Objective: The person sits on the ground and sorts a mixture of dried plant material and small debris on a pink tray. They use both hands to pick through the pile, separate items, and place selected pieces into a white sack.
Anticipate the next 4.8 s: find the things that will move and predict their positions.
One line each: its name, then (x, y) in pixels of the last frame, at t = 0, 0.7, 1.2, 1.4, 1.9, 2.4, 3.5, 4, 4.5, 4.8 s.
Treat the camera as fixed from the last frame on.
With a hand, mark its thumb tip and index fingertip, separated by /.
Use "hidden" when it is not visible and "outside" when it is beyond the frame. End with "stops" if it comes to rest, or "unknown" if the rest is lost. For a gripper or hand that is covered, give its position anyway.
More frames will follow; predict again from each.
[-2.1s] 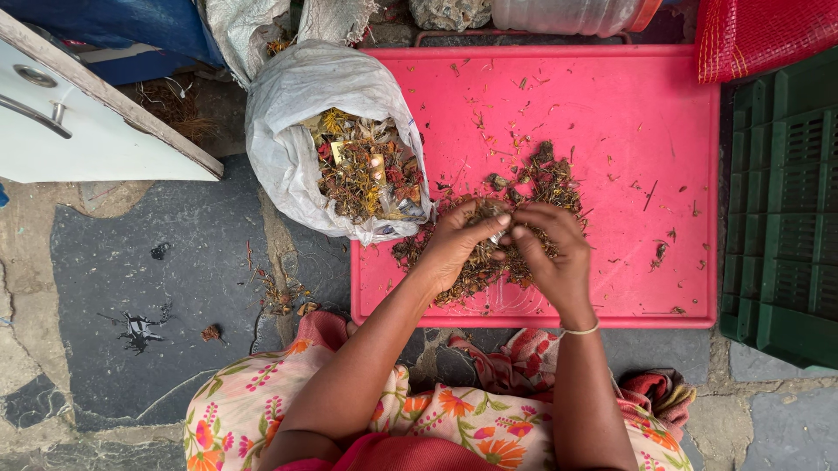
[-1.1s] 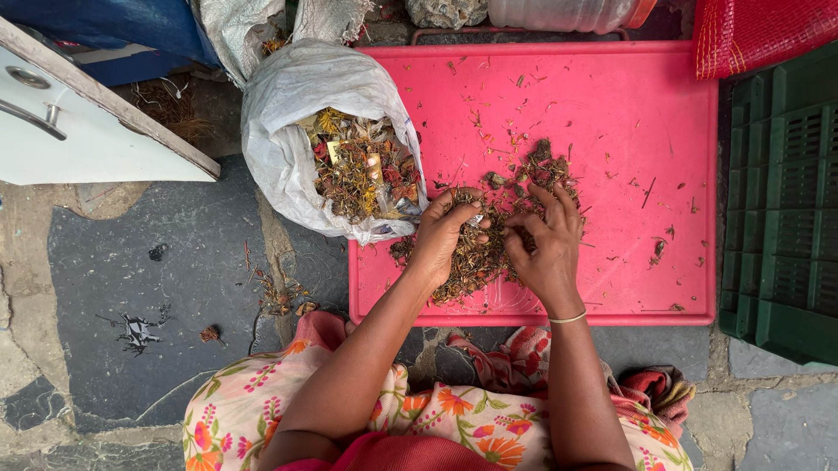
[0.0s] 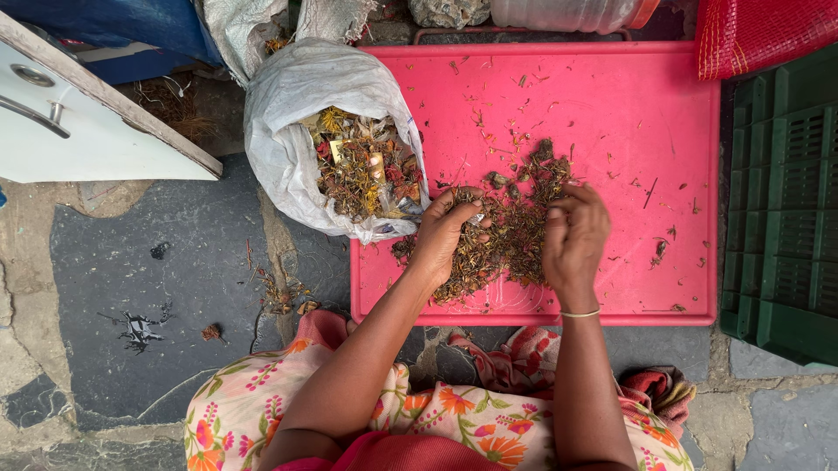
handful of dried stems and scraps: (470, 207) (470, 207) (481, 212) (492, 217) (478, 213) (476, 211) (491, 215) stops
small white scrap: hidden hidden hidden hidden hidden hidden hidden (547, 235) (545, 224) (529, 222)
left hand: (477, 205)/(481, 197) (477, 205)/(481, 198) (491, 209)/(495, 206) (507, 220)/(509, 216) (492, 212)/(491, 208) (489, 210)/(489, 209) (506, 220)/(506, 217) (498, 224)/(497, 209) stops
right hand: (556, 211)/(557, 205) (553, 213)/(565, 198) (537, 214)/(542, 206) (509, 227)/(518, 206) (521, 285)/(523, 284) (589, 219)/(589, 210) (538, 229)/(534, 216) (559, 231)/(561, 220) (546, 232)/(548, 223) (530, 234)/(530, 220)

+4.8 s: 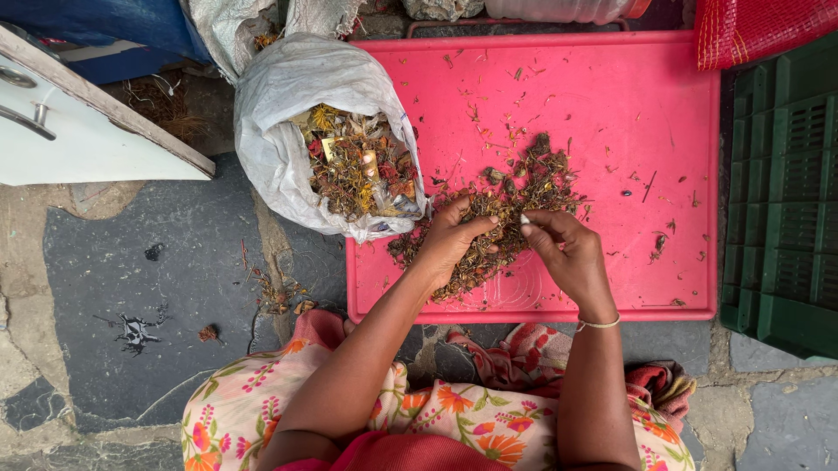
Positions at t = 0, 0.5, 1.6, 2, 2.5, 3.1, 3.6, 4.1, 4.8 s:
left hand: (496, 219)/(498, 207) (502, 224)/(499, 211) (490, 209)/(495, 208) (502, 221)/(497, 205) (497, 216)/(496, 205) (494, 214)/(495, 204) (485, 203)/(488, 200) (490, 209)/(489, 203) (490, 213)/(489, 201)
right hand: (526, 230)/(526, 216) (537, 219)/(535, 204) (510, 233)/(505, 215) (512, 227)/(507, 215) (532, 208)/(578, 176) (510, 219)/(518, 193) (523, 215)/(525, 207) (506, 223)/(506, 208) (529, 223)/(532, 212)

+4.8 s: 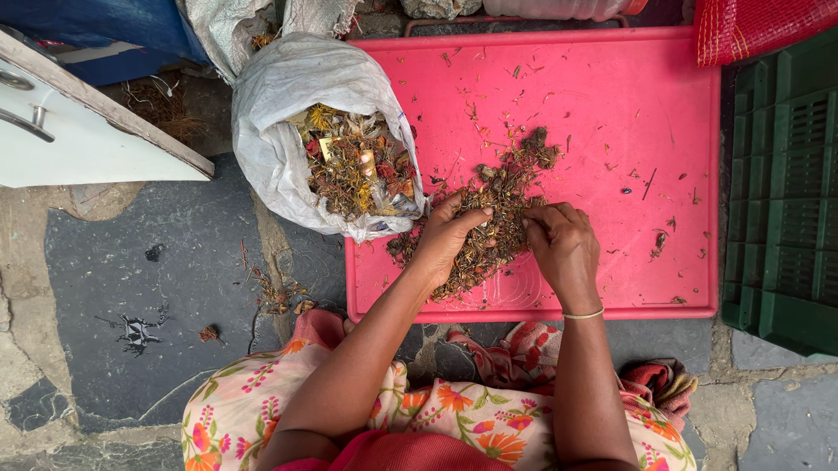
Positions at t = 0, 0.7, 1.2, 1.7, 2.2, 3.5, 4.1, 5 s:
left hand: (489, 212)/(488, 199) (489, 213)/(490, 200) (488, 211)/(491, 203) (499, 214)/(500, 204) (485, 209)/(485, 200) (479, 200)/(484, 194) stops
right hand: (528, 221)/(531, 210) (526, 223)/(530, 212) (521, 221)/(522, 213) (552, 211)/(552, 204) (500, 236)/(515, 202) (549, 214)/(542, 202) (526, 223)/(518, 212) (506, 219)/(506, 196)

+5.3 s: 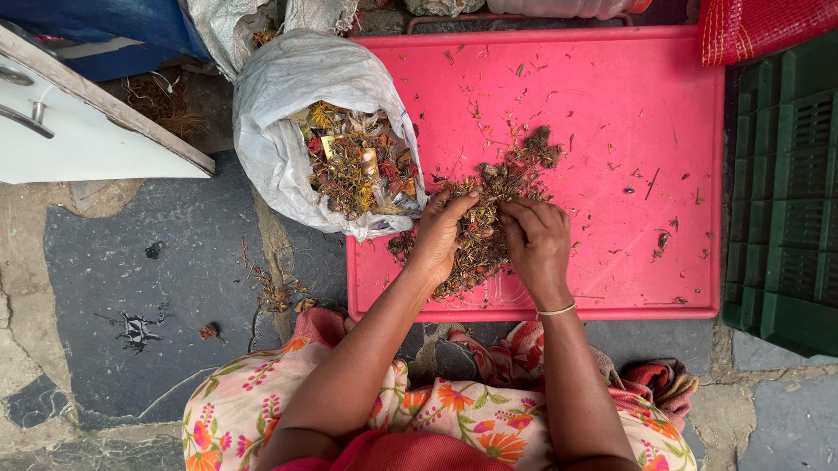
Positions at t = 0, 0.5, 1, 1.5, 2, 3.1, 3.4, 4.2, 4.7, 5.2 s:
right hand: (505, 217)/(505, 204) (497, 228)/(497, 216) (515, 228)/(515, 218) (513, 232)/(507, 224) (518, 255)/(526, 227) (499, 233)/(502, 210) (519, 217)/(515, 208) (499, 236)/(506, 213) (505, 234)/(514, 213) (520, 230)/(520, 218)

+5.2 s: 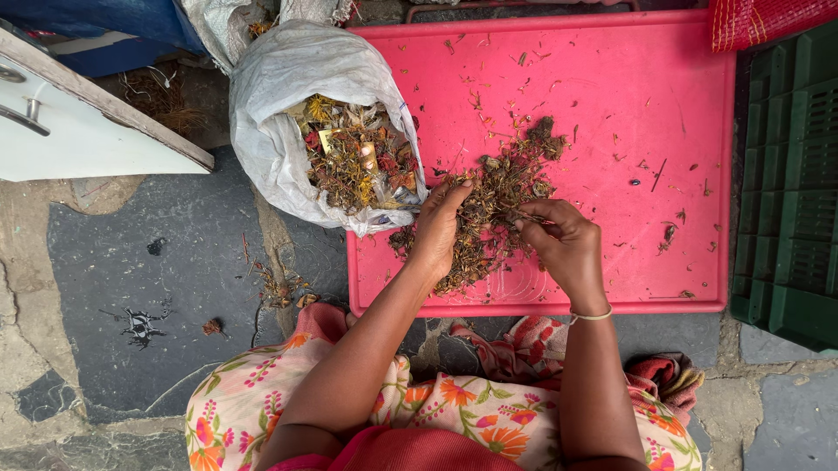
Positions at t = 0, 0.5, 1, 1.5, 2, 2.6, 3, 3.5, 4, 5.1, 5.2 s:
pile of dried plant material: (495, 209) (498, 205) (498, 205) (498, 205) (501, 206) (510, 184) (510, 186) (507, 181) stops
handful of dried stems and scraps: (460, 188) (467, 195) (487, 204) (468, 191) (451, 176) (449, 177) (452, 179) stops
left hand: (468, 188)/(473, 184) (474, 189)/(480, 188) (507, 216)/(508, 203) (481, 201)/(478, 193) (462, 184)/(456, 176) (458, 180)/(450, 172) (462, 183)/(458, 177) (466, 186)/(463, 181) stops
right hand: (522, 225)/(523, 212) (508, 228)/(506, 209) (511, 221)/(517, 192) (525, 250)/(526, 247) (471, 304)/(447, 293) (484, 246)/(476, 225) (471, 289)/(457, 288) (523, 214)/(517, 202) (525, 219)/(515, 207) (487, 235)/(492, 221) (498, 232)/(500, 222)

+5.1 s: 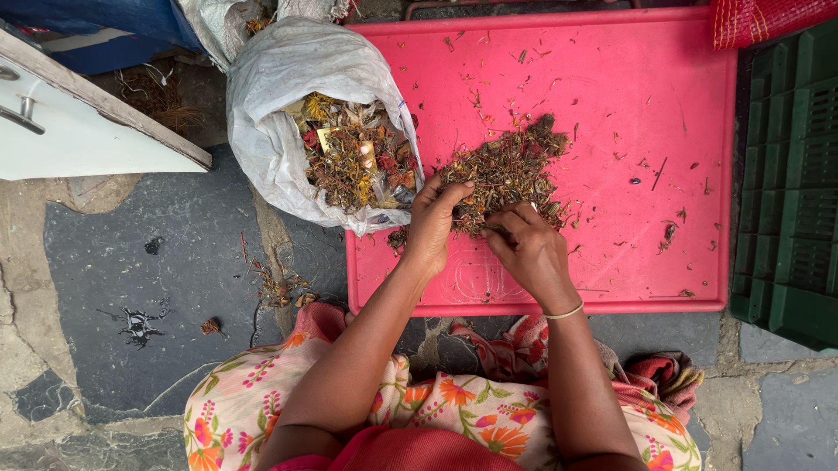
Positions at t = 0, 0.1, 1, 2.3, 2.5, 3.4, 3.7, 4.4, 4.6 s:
handful of dried stems and scraps: (457, 182) (456, 182) (457, 181) (478, 194) (464, 185) (486, 199) (461, 181) (451, 176) (461, 179)
left hand: (468, 188)/(468, 179) (468, 187)/(468, 179) (469, 188)/(468, 181) (496, 204)/(495, 186) (480, 192)/(477, 177) (504, 206)/(504, 194) (482, 195)/(475, 171) (466, 185)/(459, 165) (478, 187)/(473, 169)
right hand: (487, 234)/(491, 220) (498, 231)/(500, 221) (507, 226)/(510, 215) (542, 211)/(536, 196) (529, 219)/(528, 209) (512, 225)/(511, 217) (528, 212)/(523, 196) (504, 216)/(506, 209) (517, 210)/(522, 201)

